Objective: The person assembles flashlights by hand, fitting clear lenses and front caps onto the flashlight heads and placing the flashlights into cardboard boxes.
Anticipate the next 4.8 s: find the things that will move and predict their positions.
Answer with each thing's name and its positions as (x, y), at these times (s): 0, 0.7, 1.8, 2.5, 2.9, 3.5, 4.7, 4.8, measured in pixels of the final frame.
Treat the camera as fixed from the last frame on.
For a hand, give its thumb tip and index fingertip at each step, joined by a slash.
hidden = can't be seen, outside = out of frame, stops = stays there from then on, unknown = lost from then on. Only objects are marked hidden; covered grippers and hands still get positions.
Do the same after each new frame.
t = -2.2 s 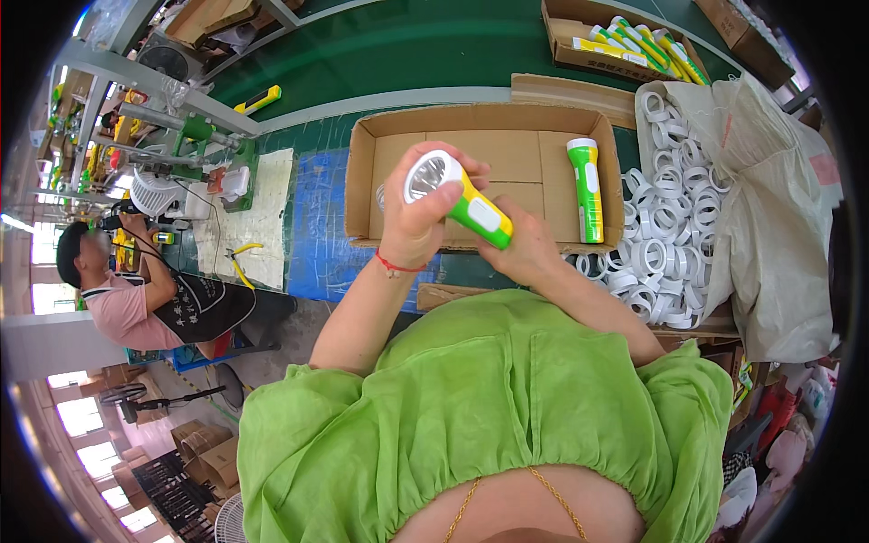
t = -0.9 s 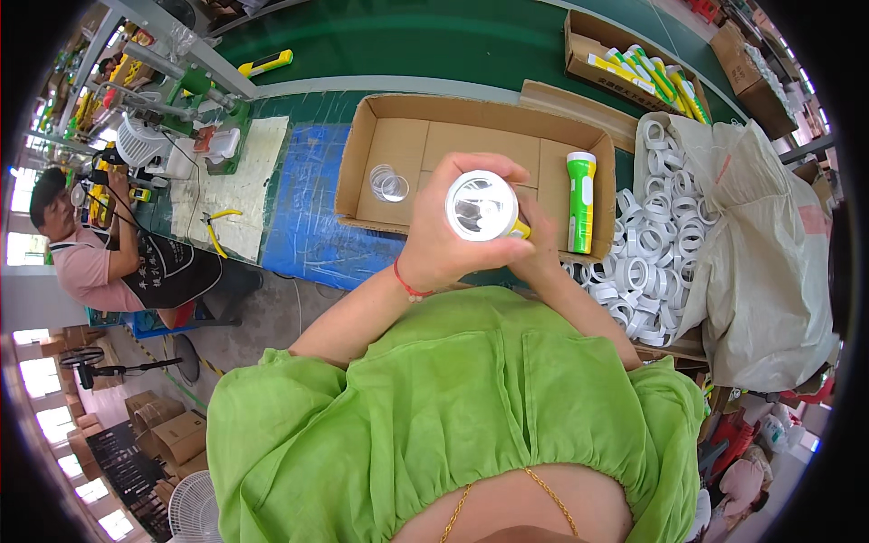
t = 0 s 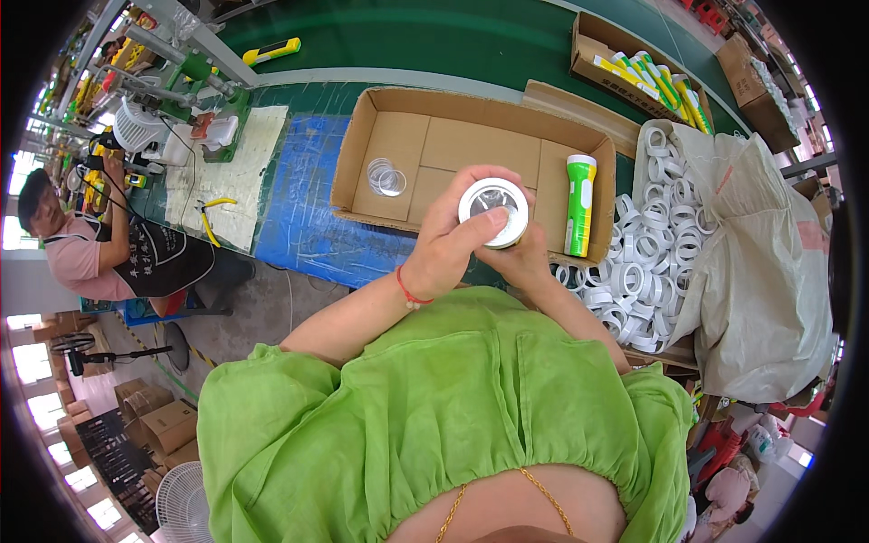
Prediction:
green and yellow flashlight: (496, 217) (478, 218) (558, 180) stops
green and yellow flashlight: (272, 52) (272, 52) (272, 52) (272, 52) (280, 40) (276, 152) (266, 285) (265, 286)
left hand: (505, 218)/(514, 180) (490, 222)/(501, 174) (411, 182)/(415, 153) (320, 66)/(291, 58) (320, 58)/(313, 43) (309, 138)/(285, 124) (358, 220)/(377, 210) (349, 219)/(367, 208)
right hand: (477, 244)/(493, 187) (484, 246)/(496, 202) (622, 217)/(622, 198) (454, 209)/(452, 165) (451, 213)/(449, 170) (445, 197)/(439, 155) (362, 248)/(343, 215) (361, 252)/(343, 215)

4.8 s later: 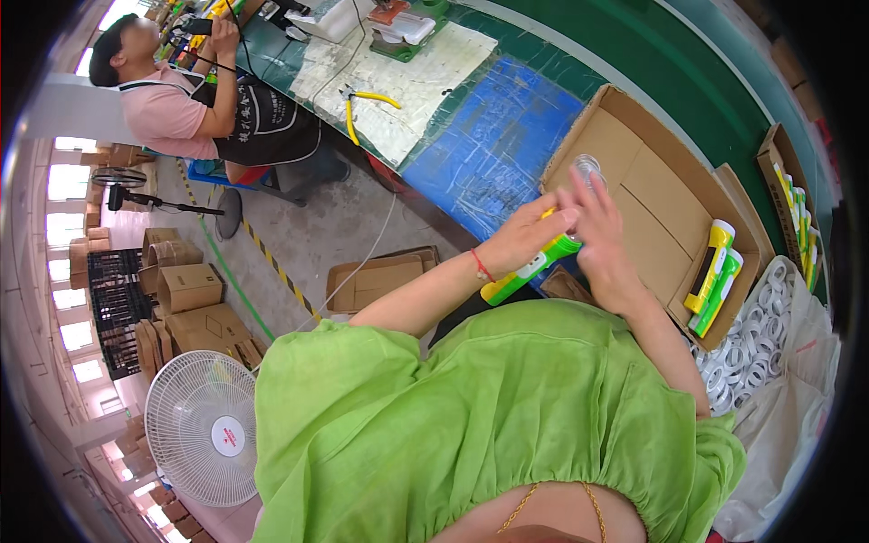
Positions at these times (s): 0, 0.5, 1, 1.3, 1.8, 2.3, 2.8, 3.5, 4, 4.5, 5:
green and yellow flashlight: (535, 263) (536, 238) (573, 233) (608, 235) (665, 276) (746, 321) (714, 324) (699, 306) (742, 370) (725, 350) (717, 378)
clear round lens: hidden hidden (579, 179) (602, 211) (584, 201) (661, 237) (651, 263) hidden hidden hidden hidden
white ring front cap: hidden hidden hidden hidden hidden (762, 301) (670, 273) (690, 248) (687, 326) (702, 263) (712, 323)
left hand: (575, 209)/(585, 204) (562, 222)/(555, 198) (559, 230)/(551, 194) (582, 243)/(574, 195) (598, 212)/(595, 191) (673, 248)/(663, 226) (659, 229)/(660, 249) (665, 228)/(655, 276) (653, 321)/(636, 324) (668, 248)/(629, 262) (692, 288)/(659, 285)
right hand: (568, 247)/(564, 197) (591, 199)/(604, 196) (574, 194)/(587, 189) (618, 211)/(613, 202) (672, 243)/(671, 230) (748, 305)/(762, 289) (647, 302)/(670, 282) (687, 266)/(691, 231) (670, 349)/(699, 320) (695, 285)/(699, 248) (692, 359)/(711, 324)

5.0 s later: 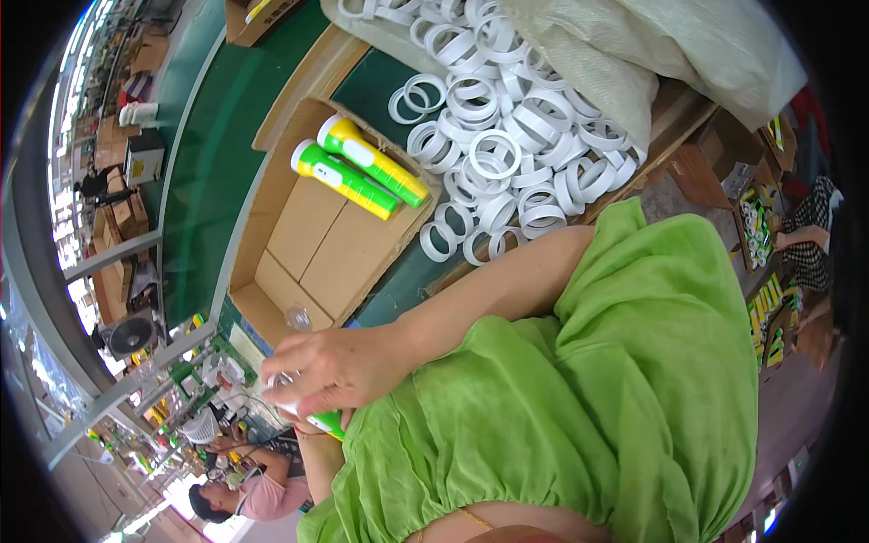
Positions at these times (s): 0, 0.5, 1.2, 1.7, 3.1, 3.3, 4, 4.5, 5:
green and yellow flashlight: (312, 410) (313, 340) (330, 342) (330, 353) (310, 321) (307, 329) (309, 361) (307, 353) (313, 362)
white ring front cap: (284, 391) (291, 299) (315, 314) (309, 316) (253, 293) (251, 301) (279, 388) (277, 374) (275, 365)
left hand: (293, 354)/(325, 341) (319, 311)/(319, 317) (355, 327)/(322, 322) (345, 337)/(326, 321) (275, 317)/(284, 291) (268, 328)/(281, 294) (323, 376)/(292, 349) (317, 370)/(291, 342) (264, 406)/(262, 341)
right hand: (313, 417)/(278, 406) (299, 308)/(281, 294) (315, 340)/(300, 316) (312, 331)/(295, 309) (334, 347)/(332, 325) (339, 353)/(333, 328) (346, 350)/(318, 326) (347, 343)/(328, 323) (356, 360)/(345, 333)

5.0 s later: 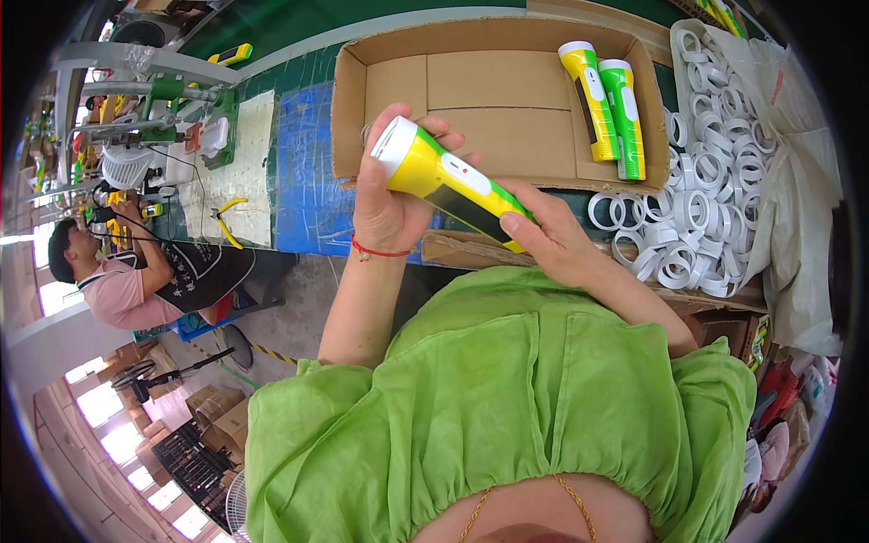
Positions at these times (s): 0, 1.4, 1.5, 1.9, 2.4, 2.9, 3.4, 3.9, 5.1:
green and yellow flashlight: (455, 183) (460, 168) (458, 171) (463, 170) (457, 163) (481, 141) (524, 94) (475, 110) (475, 113)
stack of clear lenses: (383, 136) (383, 136) (383, 136) (383, 136) (383, 136) (383, 136) (383, 136) hidden (378, 167)
white ring front cap: (392, 141) (398, 126) (390, 131) (389, 131) (372, 135) (426, 93) (502, 45) (448, 71) (446, 68)
left hand: (343, 168)/(408, 103) (397, 109)/(411, 107) (392, 118)/(406, 113) (386, 114)/(412, 115) (358, 118)/(401, 118) (441, 114)/(452, 92) (357, 126)/(343, 108) (397, 158)/(412, 131) (379, 177)/(384, 170)
right hand: (497, 228)/(491, 193) (489, 220)/(498, 153) (491, 213)/(502, 151) (496, 214)/(509, 159) (512, 215)/(523, 162) (520, 195)/(530, 148) (547, 169)/(552, 130) (500, 193)/(495, 163) (576, 29)/(583, 6)

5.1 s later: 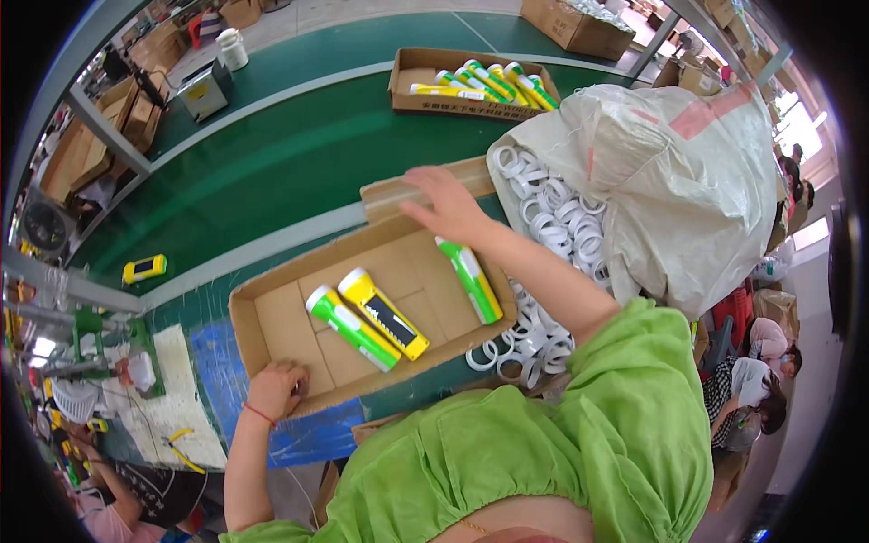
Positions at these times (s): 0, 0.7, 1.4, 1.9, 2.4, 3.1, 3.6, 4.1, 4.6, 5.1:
green and yellow flashlight: (383, 314) (383, 314) (383, 314) (383, 314) (383, 314) (383, 314) (383, 314) (383, 314) (205, 369) (207, 399)
green and yellow flashlight: (471, 280) (471, 280) (471, 280) (471, 280) (471, 280) (471, 280) (471, 280) (471, 280) (210, 348) (218, 382)
green and yellow flashlight: (353, 329) (353, 329) (353, 329) (353, 329) (353, 329) (353, 329) (353, 329) (237, 410) (201, 421) (201, 421)
green and yellow flashlight: (144, 269) (144, 269) (144, 269) (144, 269) (144, 269) (144, 269) (144, 269) (144, 269) (144, 269) (165, 259)
large shallow cardboard box: (373, 315) (373, 315) (373, 315) (373, 315) (369, 312) (231, 376) (216, 382) stops
cardboard box full of flashlights: (472, 86) (458, 93) (484, 84) (482, 89) (501, 85) stops
stack of clear lenses: (295, 386) (295, 394) (301, 389) (300, 393) (258, 389) (303, 399) (398, 325) (441, 286) stops
left hand: (299, 394)/(301, 388) (300, 396)/(304, 390) (302, 400)/(306, 393) (303, 402)/(307, 398) (283, 394)/(270, 378) (323, 411)/(307, 399) (371, 361)/(336, 334) (222, 398)/(188, 400) (253, 347)/(228, 328) (169, 228)/(143, 234)
right hand: (409, 218)/(410, 189) (394, 135)/(412, 127) (453, 124)/(463, 114) (431, 123)/(442, 104) (495, 269)/(497, 241) (249, 284)/(242, 260) (382, 328)/(378, 333) (425, 263)/(434, 243) (304, 335)/(286, 293) (319, 332)/(296, 311)

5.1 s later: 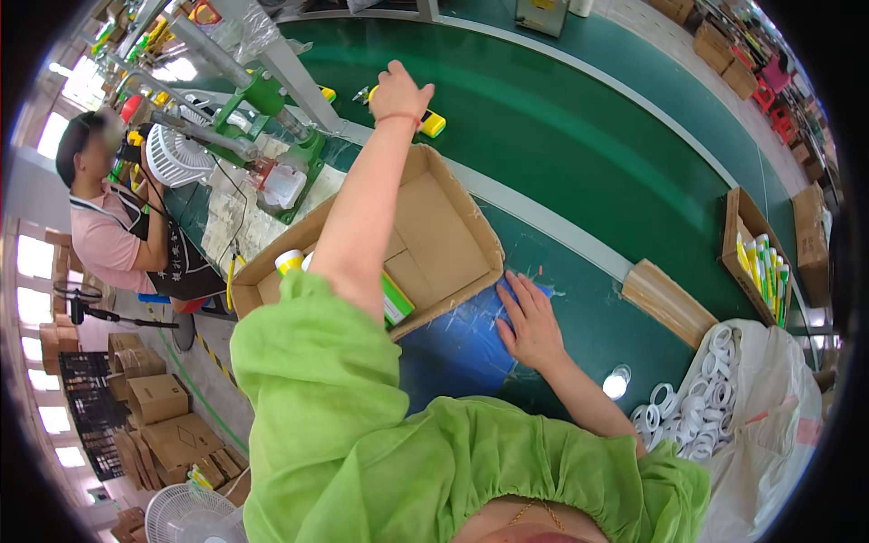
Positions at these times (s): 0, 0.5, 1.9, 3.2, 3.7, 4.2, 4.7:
green and yellow flashlight: (407, 111) (447, 63) (497, 427) (526, 419) (529, 432) (514, 413) (519, 424)
clear round lens: hidden hidden hidden (567, 420) (535, 429) (525, 399) (542, 403)
white ring front cap: hidden hidden hidden hidden hidden (685, 390) (551, 414)
left hand: (435, 87)/(397, 66) (475, 84)/(452, 59) (521, 407)/(531, 385) (540, 437)/(544, 402) (541, 449)/(557, 422) (538, 412)/(541, 383) (539, 417)/(551, 386)
right hand: (504, 323)/(506, 288) (505, 322)/(506, 289) (574, 438)/(596, 400) (565, 422)/(574, 411) (545, 438)/(542, 406) (668, 394)/(689, 376) (548, 430)/(555, 422)

